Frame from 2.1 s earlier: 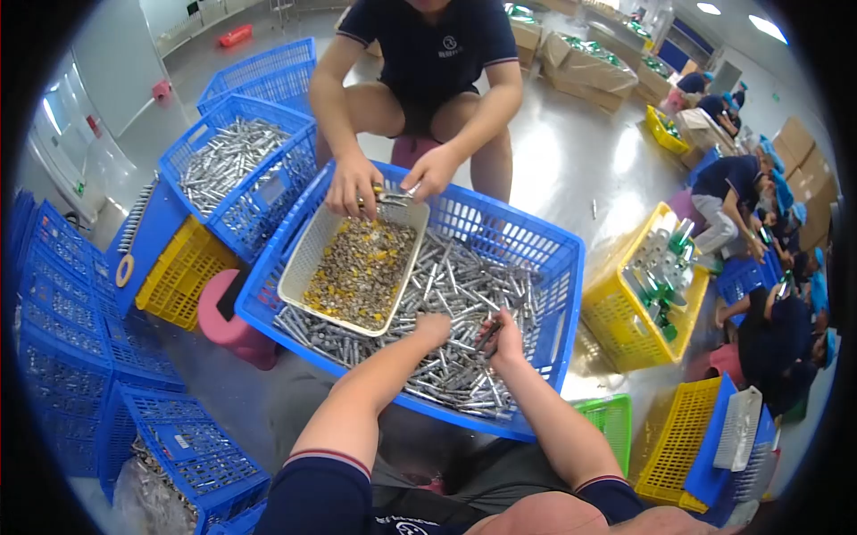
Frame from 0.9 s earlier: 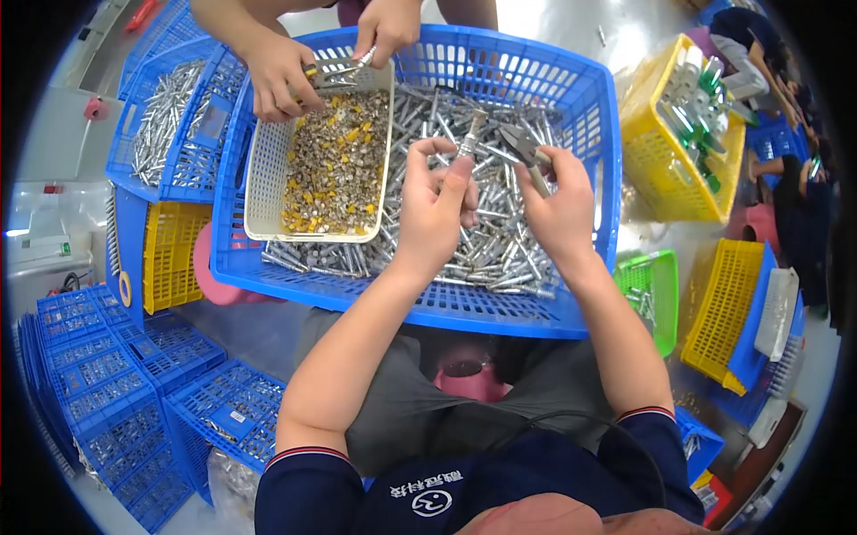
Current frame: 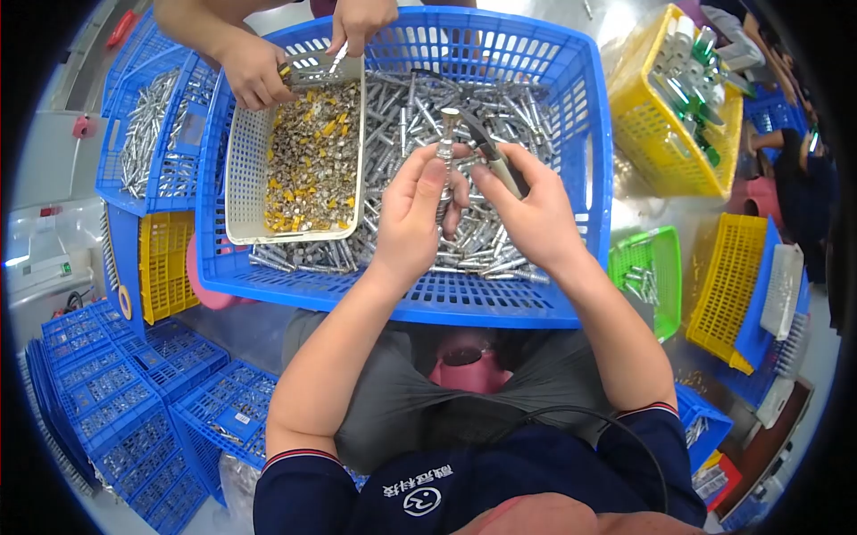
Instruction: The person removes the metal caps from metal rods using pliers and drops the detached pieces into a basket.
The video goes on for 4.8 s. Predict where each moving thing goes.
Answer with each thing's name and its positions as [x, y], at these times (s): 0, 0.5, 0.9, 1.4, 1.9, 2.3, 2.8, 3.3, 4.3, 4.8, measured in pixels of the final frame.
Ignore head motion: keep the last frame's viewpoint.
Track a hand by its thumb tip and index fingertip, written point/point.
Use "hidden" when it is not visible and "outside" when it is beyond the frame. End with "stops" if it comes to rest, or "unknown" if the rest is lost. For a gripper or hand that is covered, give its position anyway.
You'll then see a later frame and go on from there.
grey-handled pliers: [491, 151] [493, 160] [482, 159] [480, 164] [474, 166] [476, 164] [479, 165] [488, 170] [510, 129] [494, 142]
silver metal rod with cap: [445, 163] [452, 166] [439, 172] [437, 175] [433, 177] [435, 176] [438, 169] [449, 166] [442, 167] [437, 186]
left hand: [437, 159]/[464, 152] [447, 165]/[466, 157] [427, 164]/[453, 154] [428, 171]/[451, 159] [418, 172]/[447, 162] [424, 172]/[449, 161] [433, 168]/[451, 158] [452, 168]/[465, 160] [426, 153]/[454, 165] [420, 157]/[448, 175]
right hand: [478, 176]/[484, 165] [479, 179]/[483, 155] [479, 185]/[485, 151] [479, 187]/[483, 153] [473, 192]/[476, 158] [472, 193]/[480, 156] [471, 191]/[474, 167] [476, 188]/[481, 196] [499, 146]/[516, 127] [489, 158]/[505, 114]

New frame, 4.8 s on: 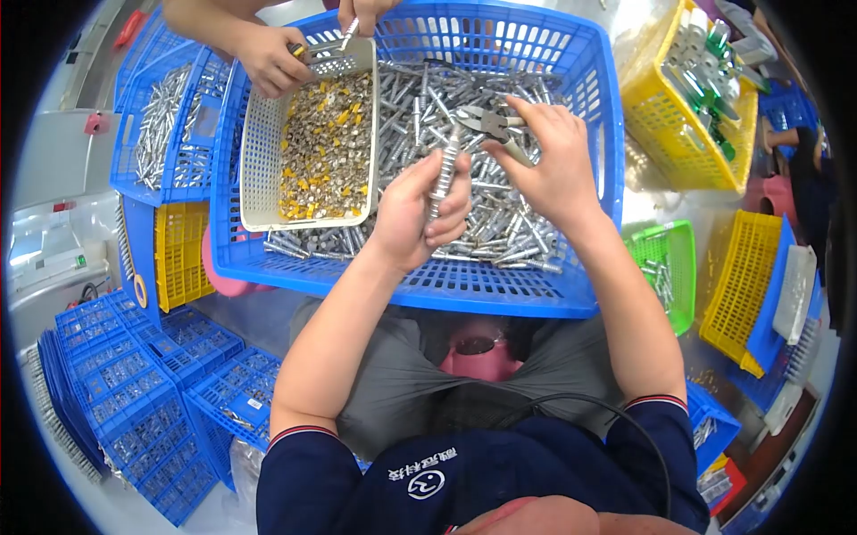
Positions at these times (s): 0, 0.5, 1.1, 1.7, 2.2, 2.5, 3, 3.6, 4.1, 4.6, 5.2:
grey-handled pliers: [502, 130] [500, 147] [496, 204] [484, 196] [493, 225] [516, 241] [505, 213] [490, 161] [499, 156] [507, 138] [521, 166]
silver metal rod with cap: [445, 173] [443, 152] [437, 144] [442, 173] [437, 198] [468, 208] [372, 166] [434, 205] [451, 184] [419, 166] [452, 161]
left hand: [428, 145]/[455, 162] [435, 150]/[454, 175] [443, 147]/[437, 142] [420, 136]/[451, 159] [412, 156]/[440, 183] [452, 166]/[478, 201] [352, 142]/[381, 166] [412, 166]/[445, 205] [448, 172]/[475, 189] [414, 165]/[444, 163] [446, 169]/[444, 151]
right hand: [497, 145]/[514, 102] [487, 167]/[488, 167] [482, 188]/[467, 227] [486, 146]/[445, 189] [486, 172]/[440, 199] [515, 186]/[466, 244] [496, 194]/[464, 237] [483, 181]/[496, 141] [492, 171]/[509, 157] [481, 156]/[493, 137] [492, 155]/[489, 156]

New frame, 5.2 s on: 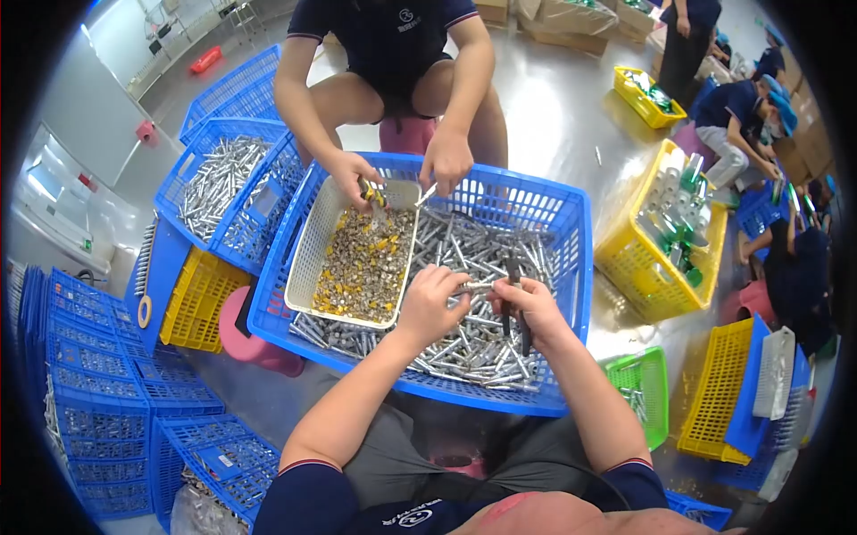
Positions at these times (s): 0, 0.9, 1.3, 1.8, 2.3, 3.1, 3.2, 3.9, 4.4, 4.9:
grey-handled pliers: [514, 294] [515, 296] [513, 282] [514, 293] [517, 297] [520, 296] [520, 301] [495, 315] [493, 312] [491, 319]
silver metal rod with cap: [470, 288] [484, 287] [476, 298] [470, 286] [474, 297] [491, 299] [492, 301] [458, 289] [450, 288] [345, 256]
left hand: [464, 293]/[466, 281] [483, 290]/[485, 284] [478, 303]/[478, 289] [467, 294]/[465, 279] [476, 304]/[473, 287] [486, 306]/[487, 300] [484, 305]/[486, 301] [473, 297]/[480, 292] [465, 292]/[460, 304] [359, 250]/[361, 250]
right hand: [497, 285]/[494, 287] [505, 273]/[492, 285] [493, 282]/[490, 291] [497, 281]/[491, 292] [502, 287]/[499, 297] [506, 282]/[512, 298] [506, 285]/[514, 301] [478, 304]/[474, 320] [468, 309]/[470, 308] [474, 306]/[472, 299]

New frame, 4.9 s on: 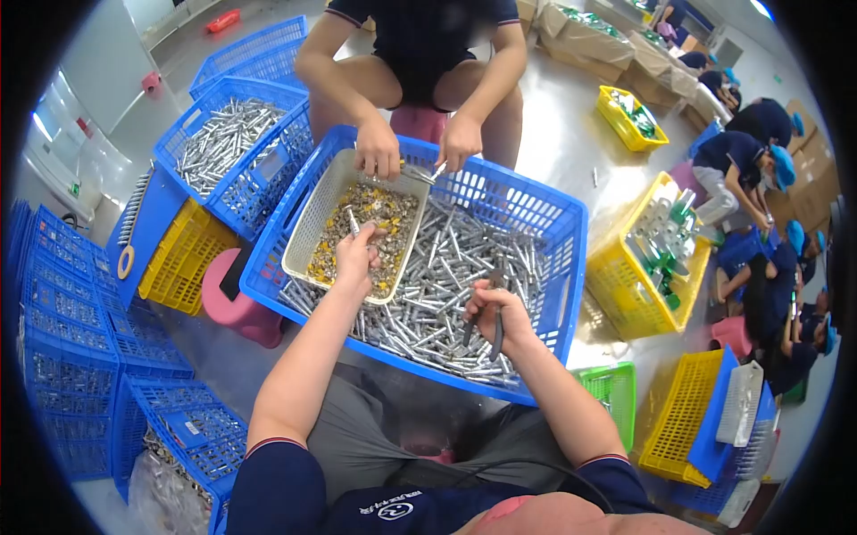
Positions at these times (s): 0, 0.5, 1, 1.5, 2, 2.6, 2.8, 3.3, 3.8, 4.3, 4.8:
grey-handled pliers: [491, 304] [499, 300] [474, 324] [506, 291] [541, 268] [532, 288] [541, 305] [574, 326] [534, 380] [521, 349] [509, 366]
silver metal rod with cap: hidden hidden hidden hidden hidden [452, 247] [452, 243] [528, 234] [489, 313] [482, 329] [467, 346]
left hand: [371, 223]/[372, 223] [379, 235]/[386, 235] [308, 179]/[297, 167] [492, 331]/[481, 295] [463, 290]/[461, 261] [465, 268]/[454, 266] [462, 266]/[458, 265] [522, 229]/[520, 223] [506, 276]/[523, 270] [491, 308]/[505, 307] [480, 332]/[501, 310]
right hand: [478, 289]/[475, 284] [488, 291]/[486, 280] [473, 296]/[469, 283] [489, 284]/[478, 279] [535, 253]/[528, 252] [527, 276]/[523, 276] [530, 290]/[523, 291] [568, 328]/[547, 314] [537, 390]/[505, 401] [536, 357]/[497, 366] [522, 358]/[489, 384]

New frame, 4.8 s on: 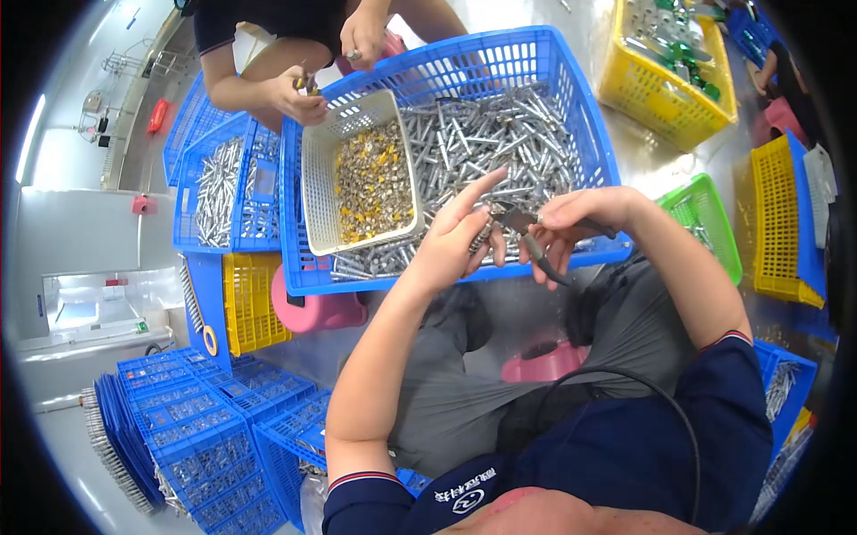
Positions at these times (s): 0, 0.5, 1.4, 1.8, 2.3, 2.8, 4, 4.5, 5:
grey-handled pliers: [538, 233] [533, 228] [518, 235] [518, 230] [519, 217] [518, 215] [511, 228] [517, 233] [528, 242]
silver metal rod with cap: [482, 231] [476, 227] [466, 223] [465, 222] [463, 211] [463, 213] [465, 215] [466, 217] [470, 227]
left hand: [483, 211]/[501, 174] [476, 207]/[494, 177] [471, 218]/[483, 227] [463, 220]/[484, 224] [464, 205]/[478, 192] [460, 206]/[477, 198] [457, 220]/[474, 206] [458, 224]/[471, 211] [465, 234]/[471, 225]
right hand: [543, 218]/[531, 262] [523, 199]/[540, 261] [512, 208]/[523, 272] [513, 203]/[516, 263] [516, 189]/[509, 242] [518, 190]/[524, 243] [513, 208]/[519, 251] [515, 206]/[525, 258] [519, 217]/[541, 277]

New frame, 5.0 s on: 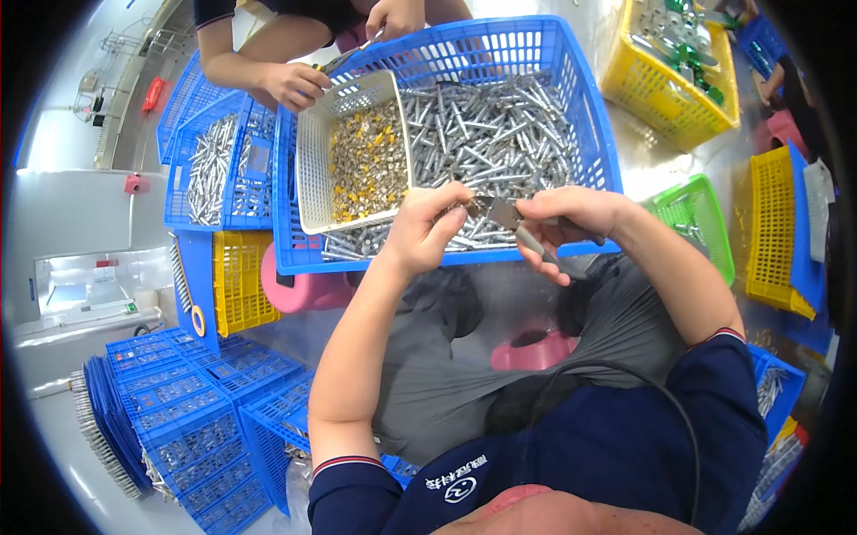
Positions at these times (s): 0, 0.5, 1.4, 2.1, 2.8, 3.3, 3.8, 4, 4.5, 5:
grey-handled pliers: [528, 225] [540, 259] [558, 187] [513, 160] [517, 154] [511, 157] [504, 153] [505, 153] [525, 188] [515, 151]
silver metal rod with cap: [469, 207] [469, 230] [466, 192] [463, 214] [469, 213] [466, 192] [459, 177] [458, 172] [464, 171] [462, 199]
left hand: [464, 214]/[470, 206] [472, 234]/[470, 222] [458, 181]/[476, 185] [445, 186]/[472, 187] [455, 177]/[479, 178] [467, 184]/[471, 174] [461, 175]/[467, 172] [459, 173]/[466, 170] [461, 175]/[466, 173] [450, 167]/[479, 177]
right hand: [520, 200]/[539, 262] [517, 222]/[572, 290] [578, 149]/[522, 218] [507, 178]/[520, 126] [507, 177]/[518, 125] [506, 175]/[515, 120] [506, 168]/[515, 127] [506, 167]/[518, 134] [511, 170]/[511, 207] [509, 170]/[517, 120]

